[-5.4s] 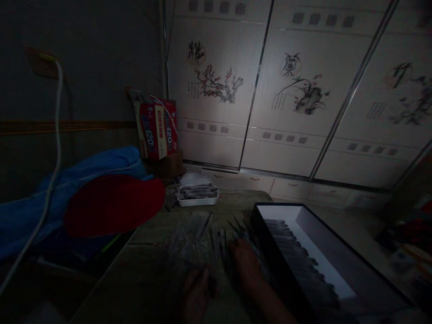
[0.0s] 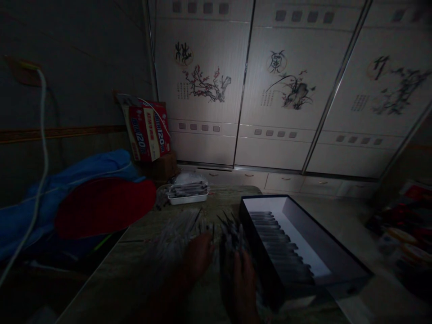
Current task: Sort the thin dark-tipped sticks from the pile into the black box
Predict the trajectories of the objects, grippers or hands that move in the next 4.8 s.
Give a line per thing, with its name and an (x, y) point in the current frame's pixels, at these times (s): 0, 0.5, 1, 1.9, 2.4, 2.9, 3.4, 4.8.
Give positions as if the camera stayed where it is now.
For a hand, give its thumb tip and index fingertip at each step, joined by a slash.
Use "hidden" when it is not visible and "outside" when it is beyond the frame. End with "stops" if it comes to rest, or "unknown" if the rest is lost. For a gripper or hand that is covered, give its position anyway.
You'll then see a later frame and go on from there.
dark-tipped sticks in clear sleeves: (233, 252) (234, 251) (200, 263) (201, 265) (201, 262) (265, 235) (293, 259) hidden
right hand: (232, 270)/(230, 255) (226, 266)/(226, 253) (209, 278)/(207, 273) (209, 280)/(205, 278) (208, 266)/(206, 285) (266, 242)/(259, 237) (312, 269)/(309, 272) (211, 249)/(208, 248)

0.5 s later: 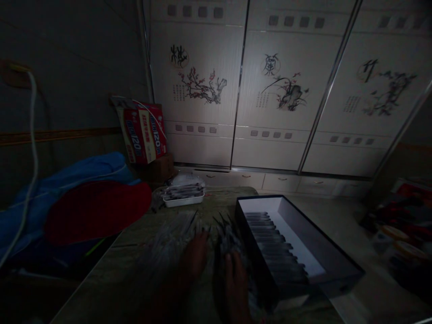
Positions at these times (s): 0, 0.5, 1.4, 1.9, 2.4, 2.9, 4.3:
dark-tipped sticks in clear sleeves: (229, 254) (195, 266) (196, 268) (195, 265) (258, 236) (288, 260) hidden
right hand: (221, 269)/(221, 255) (204, 282)/(201, 277) (203, 283)/(200, 282) (202, 270)/(200, 289) (259, 244)/(253, 239) (306, 269)/(303, 272) (207, 252)/(203, 251)

